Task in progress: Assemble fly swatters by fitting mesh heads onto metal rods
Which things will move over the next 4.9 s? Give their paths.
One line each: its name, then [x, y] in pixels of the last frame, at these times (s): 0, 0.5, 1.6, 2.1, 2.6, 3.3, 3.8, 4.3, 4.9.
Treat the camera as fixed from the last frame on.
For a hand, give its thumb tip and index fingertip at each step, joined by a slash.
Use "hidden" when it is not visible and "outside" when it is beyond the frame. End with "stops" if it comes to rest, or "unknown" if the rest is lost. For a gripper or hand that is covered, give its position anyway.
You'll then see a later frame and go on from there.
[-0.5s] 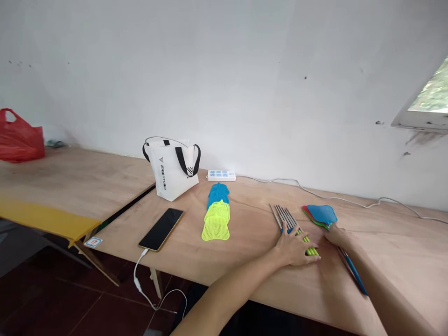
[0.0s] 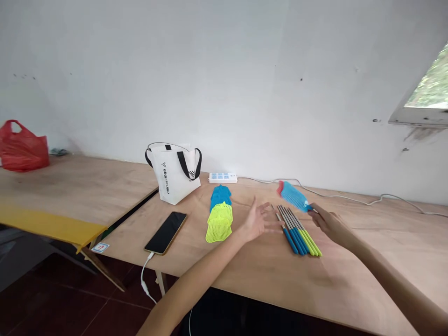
blue, red and green mesh swatter heads: [293, 195] [236, 264] hidden [188, 235] [223, 240] [221, 250] [215, 243] [215, 237] [216, 222]
stack of yellow mesh swatter heads: [220, 223] [220, 223] [220, 223] [220, 223] [220, 223] [220, 223] [221, 213] [220, 212] [220, 198]
three metal rods for green, red and blue grips: [322, 217] [286, 256] hidden hidden hidden [311, 223] stops
green, red and blue handle grips: [345, 263] [326, 252] hidden hidden hidden [333, 249] stops
left hand: [260, 196]/[278, 205] [210, 238]/[245, 235] unknown
right hand: [312, 217]/[304, 215] [276, 258]/[269, 267] unknown

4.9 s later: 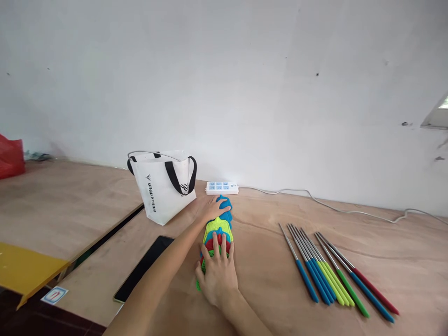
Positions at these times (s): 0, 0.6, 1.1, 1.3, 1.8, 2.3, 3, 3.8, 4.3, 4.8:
blue, red and green mesh swatter heads: [214, 254] [215, 232] [215, 224] [212, 224] [212, 223] [213, 214] [213, 220] stops
stack of yellow mesh swatter heads: [218, 228] [227, 213] [228, 205] [226, 205] [225, 204] [223, 195] [217, 199] [217, 206] [217, 201] [215, 201]
stack of blue mesh swatter heads: [224, 207] [226, 203] [228, 201] [229, 203] [229, 205] [223, 191] [221, 196] [216, 200] [221, 197] [220, 197]
left hand: [229, 207]/[226, 200] [226, 203]/[225, 201] [224, 197]/[222, 196] [226, 197]/[220, 197] [225, 197]/[218, 199] [222, 193]/[220, 189] [207, 204]/[205, 200] [215, 224]/[205, 211] [208, 204]/[202, 199] [210, 202]/[207, 196]
right hand: [196, 262]/[200, 243] [201, 237]/[205, 223] [203, 226]/[207, 215] [207, 222]/[212, 213] [207, 221]/[209, 215] [207, 211]/[210, 204] [224, 216]/[226, 202] [223, 241]/[222, 225] [227, 215]/[229, 207] [221, 212]/[223, 204]

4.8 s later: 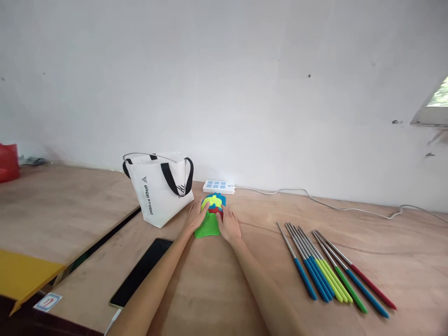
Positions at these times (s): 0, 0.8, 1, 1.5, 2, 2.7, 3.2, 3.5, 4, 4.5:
blue, red and green mesh swatter heads: [209, 223] [209, 226] [209, 231] [205, 231] stops
stack of yellow mesh swatter heads: [212, 203] [211, 208] stops
three metal rods for green, red and blue grips: [330, 248] [330, 248] [330, 248] [330, 248] [330, 248] [326, 247] [307, 242] [282, 234] [251, 223] [250, 223]
metal rods for yellow grips: [307, 243] [307, 243] [307, 243] [307, 243] [307, 243] [315, 245] [299, 241] [276, 235] [244, 224] [243, 225]
metal rods for blue grips: [294, 241] [294, 241] [294, 241] [294, 241] [294, 241] [302, 242] [289, 240] [266, 235] [235, 223] [234, 225]
green, red and blue handle grips: [367, 291] [367, 291] [367, 291] [367, 291] [355, 279] [336, 277] [318, 269] [292, 258] [255, 243] [260, 246]
yellow handle grips: [334, 281] [334, 281] [334, 281] [334, 281] [334, 281] [326, 275] [312, 274] [290, 270] [248, 253] [252, 255]
blue handle grips: [316, 279] [316, 279] [316, 279] [316, 279] [316, 279] [309, 275] [294, 271] [275, 265] [237, 246] [240, 250]
left hand: [207, 203]/[204, 198] [198, 212]/[195, 207] [201, 223]/[206, 220] [231, 280]/[245, 282] [247, 294]/[252, 288] [254, 300]/[255, 305] [283, 287]/[278, 266] [284, 276]/[278, 250] [241, 250]/[243, 234] [248, 255]/[248, 236]
right hand: [218, 214]/[221, 205] [223, 229]/[223, 217] [230, 246]/[227, 230] [313, 270]/[314, 246] [361, 277]/[354, 264] [326, 282]/[324, 264] [309, 285]/[304, 263] [283, 278]/[280, 255] [244, 257]/[243, 240] [261, 246]/[258, 235]

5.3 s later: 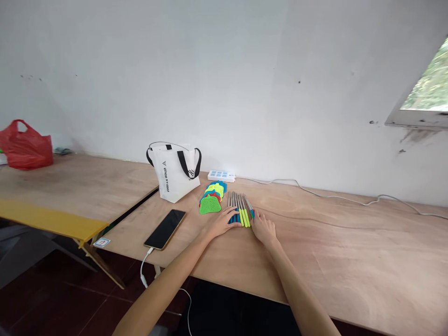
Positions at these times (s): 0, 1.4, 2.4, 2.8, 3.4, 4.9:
three metal rods for green, red and blue grips: [247, 202] [241, 203] [223, 206] [254, 204] [264, 211] [264, 211]
metal rods for yellow grips: [240, 202] [240, 202] [240, 202] [240, 202] [243, 202] [251, 184]
green, red and blue handle grips: [253, 216] [237, 233] [271, 225] [278, 223] stops
yellow handle grips: [244, 218] [244, 218] [244, 218] [244, 218] [242, 219] [253, 213]
left hand: [241, 225]/[241, 214] [247, 198]/[252, 203] [231, 183]/[231, 195] [259, 188]/[258, 195] [246, 197]/[245, 195] [256, 190]/[257, 189]
right hand: [254, 220]/[254, 212] [235, 229]/[233, 230] [266, 218]/[265, 228] [276, 219]/[280, 211] [276, 219]/[276, 216] [263, 217]/[260, 208]

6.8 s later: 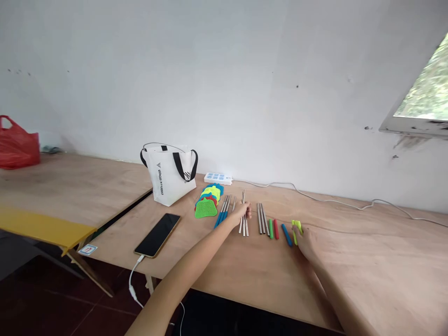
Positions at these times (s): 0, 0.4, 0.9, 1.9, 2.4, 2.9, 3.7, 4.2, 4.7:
metal rods for blue grips: [227, 204] [227, 204] [228, 203] [230, 188] [228, 209] [226, 219] [239, 221] [212, 204] [229, 213]
yellow handle grips: [296, 230] [293, 229] [278, 227] [282, 234] stops
blue handle grips: [221, 219] [221, 219] [230, 223] [242, 238] [232, 241] [224, 252] [244, 272] hidden hidden
left hand: [254, 199]/[253, 205] [250, 210]/[248, 200] [236, 200]/[230, 195] [234, 191]/[236, 190] [239, 221]/[237, 217] [236, 215]/[243, 219] [246, 208]/[243, 219] [219, 184]/[217, 192] [235, 200]/[235, 206]
right hand: [294, 220]/[293, 230] [295, 227]/[298, 221] [279, 228]/[277, 226] [275, 225]/[271, 217] [219, 242]/[220, 230] [221, 240]/[217, 236] [236, 242]/[227, 251] unknown

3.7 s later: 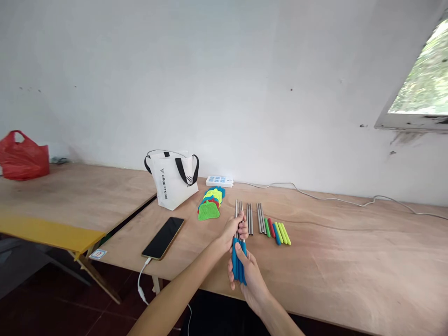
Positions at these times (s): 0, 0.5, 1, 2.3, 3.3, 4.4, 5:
three metal rods for green, red and blue grips: [261, 218] [261, 218] [261, 218] [254, 216] [244, 213] [243, 210] [240, 210]
metal rods for yellow grips: [250, 218] [250, 218] [250, 218] [246, 213] [238, 211] [236, 210] [234, 209]
metal rods for blue grips: [239, 221] [213, 206] [230, 215] [234, 212] [231, 211] [231, 210] [229, 209]
green, red and blue handle grips: [272, 230] [272, 230] [272, 230] [261, 227] [252, 222] [250, 221] [246, 221]
yellow handle grips: [283, 233] [283, 233] [283, 233] [269, 233] [258, 224] hidden hidden
blue handle grips: [239, 261] hidden hidden hidden hidden [261, 220] [261, 219]
left hand: [247, 210]/[244, 221] [219, 187]/[218, 195] [237, 202]/[236, 208] [258, 236]/[259, 222] [252, 227]/[251, 221] [256, 229]/[253, 216] [252, 229]/[249, 216]

